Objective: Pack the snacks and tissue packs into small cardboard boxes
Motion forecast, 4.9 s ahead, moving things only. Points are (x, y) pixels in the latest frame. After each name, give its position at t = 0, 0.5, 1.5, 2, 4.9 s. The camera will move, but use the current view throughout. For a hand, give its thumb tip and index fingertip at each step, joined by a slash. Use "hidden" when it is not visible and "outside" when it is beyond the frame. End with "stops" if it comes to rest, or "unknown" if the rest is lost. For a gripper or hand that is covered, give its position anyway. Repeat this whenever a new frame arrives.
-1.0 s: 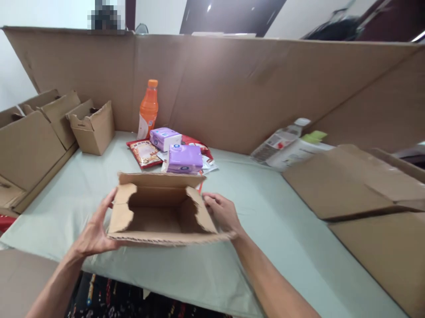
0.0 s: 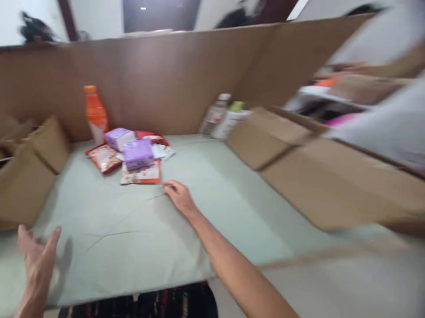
narrow brown cardboard box: (335, 184) (335, 184) (159, 232) (175, 238) hidden
red snack bag with white sachets: hidden hidden (172, 239) (165, 247) (177, 158)
right hand: (165, 188)/(160, 186) (256, 159)/(256, 147) (208, 263)/(210, 278) (182, 241)/(166, 230) (189, 164)/(191, 160)

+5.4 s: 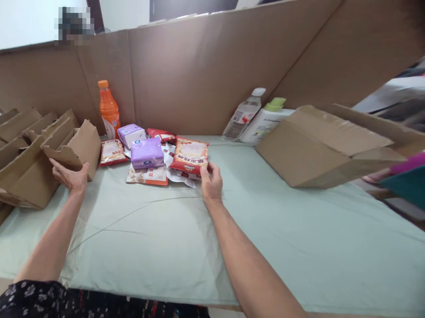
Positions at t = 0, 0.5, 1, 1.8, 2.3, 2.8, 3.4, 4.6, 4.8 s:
narrow brown cardboard box: (76, 150) (80, 140) (87, 133) stops
cardboard box with clear tape: (325, 148) (325, 148) (325, 148) (325, 148) (316, 132) (263, 170) (166, 239) (166, 238) (112, 217)
large rice cracker bag: hidden hidden hidden hidden hidden hidden (161, 249) (206, 192) (210, 187)
left hand: (87, 165)/(49, 160) (89, 152)/(56, 147) (112, 164)/(97, 152) (118, 159)/(110, 154) (128, 208)/(121, 189) (128, 208)/(124, 193) (118, 269)/(113, 198) (113, 270)/(101, 214) (75, 256)/(52, 209)
right hand: (202, 166)/(204, 163) (199, 167)/(203, 163) (201, 167)/(203, 164) (203, 158)/(204, 154) (328, 127)/(356, 108) unknown

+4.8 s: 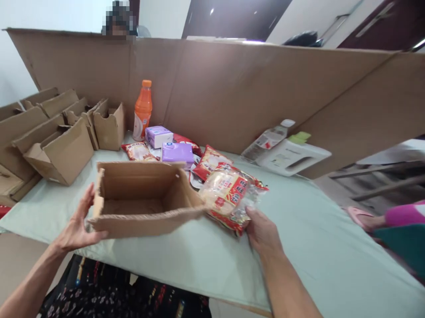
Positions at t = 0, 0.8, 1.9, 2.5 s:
cardboard box with clear tape: (143, 201) (93, 149) (93, 149) (93, 159)
right hand: (243, 206)/(242, 207) (244, 207)/(244, 205) (177, 221)/(172, 218) (177, 221)/(172, 219)

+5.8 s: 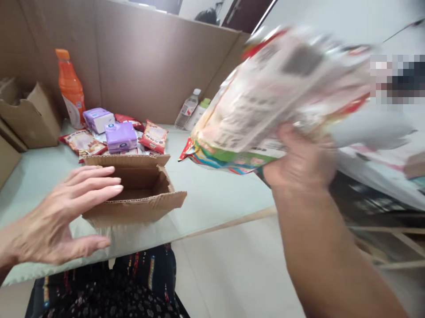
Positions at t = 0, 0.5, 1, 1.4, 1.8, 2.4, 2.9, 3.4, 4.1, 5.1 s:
cardboard box with clear tape: (131, 188) (143, 197) (133, 187) (134, 189) (134, 189) (132, 186) (127, 191) (121, 193) (144, 190) (235, 133)
large rice cracker bag: hidden (149, 157) (116, 198) (125, 195) (124, 197) hidden hidden hidden hidden hidden
left hand: (112, 234)/(126, 188) (108, 209)/(102, 211) (100, 211)/(95, 224) (93, 214)/(95, 201) (96, 210)/(93, 188) (102, 192)/(102, 174) (103, 193)/(104, 173) (102, 195)/(114, 187) (95, 187)/(100, 191) (153, 208)/(159, 194)

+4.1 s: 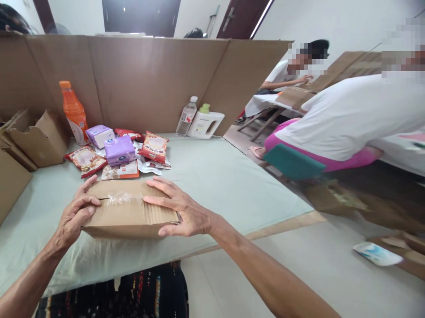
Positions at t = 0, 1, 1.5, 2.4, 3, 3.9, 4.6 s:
small cardboard box with notched flaps: (12, 181) (12, 181) (12, 181) (12, 181) (6, 211) (97, 232) (101, 223)
cardboard box with clear tape: (129, 208) (237, 140) (234, 130) (214, 144) stops
left hand: (93, 204)/(99, 207) (157, 223)/(163, 207) (157, 223)/(164, 208) (83, 192)/(78, 172) outside (50, 276)/(66, 262) (60, 266)/(74, 252)
right hand: (158, 234)/(143, 201) (247, 146)/(254, 136) (245, 135)/(265, 122) (185, 205)/(184, 198) (184, 202)/(182, 196) (133, 220)/(119, 216) (150, 164)/(147, 164)

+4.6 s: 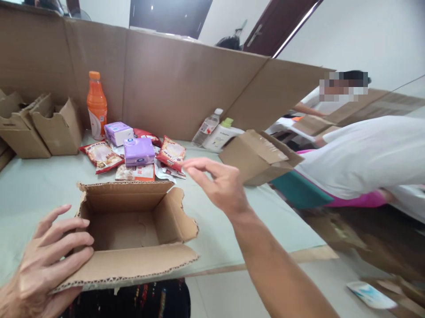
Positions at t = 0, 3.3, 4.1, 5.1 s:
purple tissue pack with white end: (118, 133) (118, 133) (116, 138) (46, 165)
left hand: (79, 269)/(94, 255) (61, 223)/(42, 200) (92, 201)/(95, 190) (48, 248)/outside
right hand: (182, 170)/(176, 170) (128, 176)/(116, 168) (115, 142)/(123, 132) unknown

